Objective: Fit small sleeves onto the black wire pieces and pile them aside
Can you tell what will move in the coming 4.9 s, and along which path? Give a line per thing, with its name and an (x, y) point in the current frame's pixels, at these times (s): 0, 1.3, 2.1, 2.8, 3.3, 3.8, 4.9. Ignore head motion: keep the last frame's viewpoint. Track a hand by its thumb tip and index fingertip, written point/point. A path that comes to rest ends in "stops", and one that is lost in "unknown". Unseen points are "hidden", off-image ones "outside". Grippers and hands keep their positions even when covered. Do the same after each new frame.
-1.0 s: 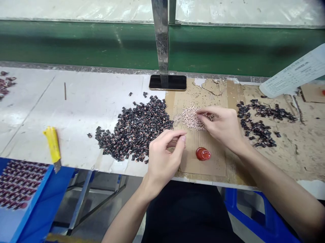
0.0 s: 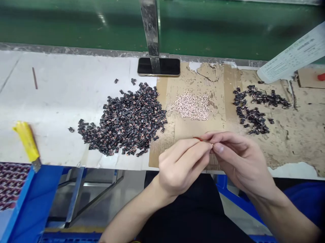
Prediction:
black wire piece: hidden (187, 145) (209, 154) (208, 157) hidden hidden hidden
small pale sleeve: (212, 144) (202, 148) (216, 154) hidden hidden hidden hidden
left hand: (205, 148)/(210, 149) (186, 149)/(187, 145) (210, 154)/(209, 150) (218, 163)/(211, 157) (168, 132)/(164, 116) (152, 120)/(154, 117) (174, 124)/(172, 120)
right hand: (212, 146)/(211, 143) (206, 149)/(203, 148) (215, 155)/(215, 155) (212, 160)/(215, 160) unknown

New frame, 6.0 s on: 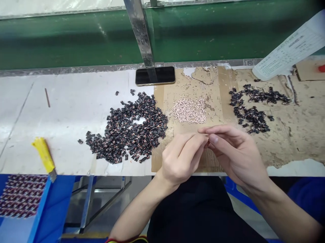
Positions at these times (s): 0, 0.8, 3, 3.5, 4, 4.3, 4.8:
small pale sleeve: (208, 136) (203, 150) hidden hidden hidden hidden hidden
black wire piece: hidden hidden hidden (151, 126) (159, 134) (164, 130) hidden
small pale sleeve: hidden hidden hidden hidden hidden (197, 110) (204, 130)
left hand: (201, 140)/(208, 140) (173, 144)/(175, 136) (152, 130)/(151, 123) (150, 128)/(150, 126) (160, 135)/(157, 126) (167, 132)/(169, 127) (197, 139)/(207, 134)
right hand: (208, 139)/(207, 134) (208, 152)/(203, 151) unknown

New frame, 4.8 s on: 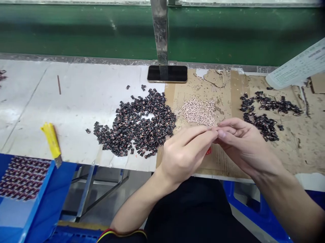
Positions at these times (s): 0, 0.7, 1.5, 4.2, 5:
small pale sleeve: (217, 132) (214, 140) (209, 153) hidden hidden
left hand: (211, 140)/(222, 136) (210, 145)/(214, 142) (185, 143)/(188, 138) (150, 125)/(157, 123) (156, 124)/(161, 115)
right hand: (217, 133)/(222, 125) (213, 141)/(213, 140) (214, 154)/(211, 153) (272, 125)/(271, 119) (202, 113)/(195, 114)

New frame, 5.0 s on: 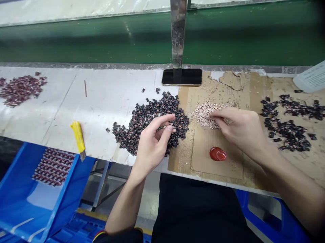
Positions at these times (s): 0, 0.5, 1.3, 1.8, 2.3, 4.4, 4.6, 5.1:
black wire piece: (172, 125) hidden hidden (198, 142) (210, 147) hidden hidden hidden
small pale sleeve: hidden (233, 140) (232, 148) (226, 158) (231, 160) hidden hidden hidden
left hand: (170, 127)/(175, 118) (224, 143)/(233, 142) (226, 151)/(234, 153) (198, 146)/(202, 133) (207, 151)/(212, 145) (168, 122)/(170, 119) (170, 122)/(173, 121) (174, 127)/(175, 123)
right hand: (216, 117)/(209, 118) (234, 141)/(237, 132) (231, 147)/(231, 147) (231, 161)/(229, 159) (234, 161)/(233, 161) unknown

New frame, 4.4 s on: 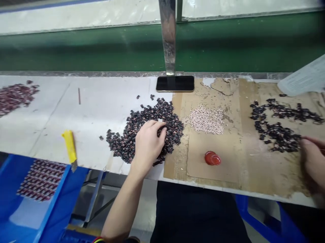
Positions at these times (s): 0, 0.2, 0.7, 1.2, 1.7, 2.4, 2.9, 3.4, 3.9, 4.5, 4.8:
black wire piece: hidden hidden (167, 132) (187, 134) hidden hidden hidden hidden hidden (197, 148) (216, 159)
small pale sleeve: hidden hidden hidden hidden (225, 131) (219, 139) (219, 142) (222, 152) (229, 165) (219, 164) (233, 165)
left hand: (164, 127)/(166, 124) (166, 128)/(168, 127) (169, 133)/(169, 129) (186, 135)/(187, 131) (215, 140)/(221, 138) (213, 145)/(221, 143) (214, 146)/(219, 145) (216, 153)/(220, 157) (220, 164)/(226, 166) (198, 152)/(200, 148) (217, 164)/(218, 159)

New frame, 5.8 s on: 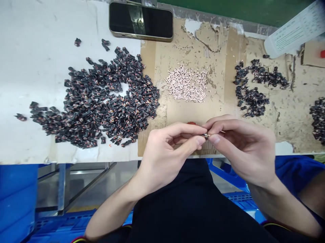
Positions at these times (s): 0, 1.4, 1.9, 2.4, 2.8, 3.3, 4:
black wire piece: hidden hidden (146, 80) (161, 83) hidden hidden (179, 124)
small pale sleeve: hidden hidden hidden (207, 84) (220, 103) (208, 120) (199, 134)
left hand: (205, 140)/(210, 134) (149, 88)/(153, 90) (143, 83)/(146, 77) (165, 86)/(166, 81) (210, 114)/(228, 109) (202, 121)/(211, 123) (174, 126)/(181, 125)

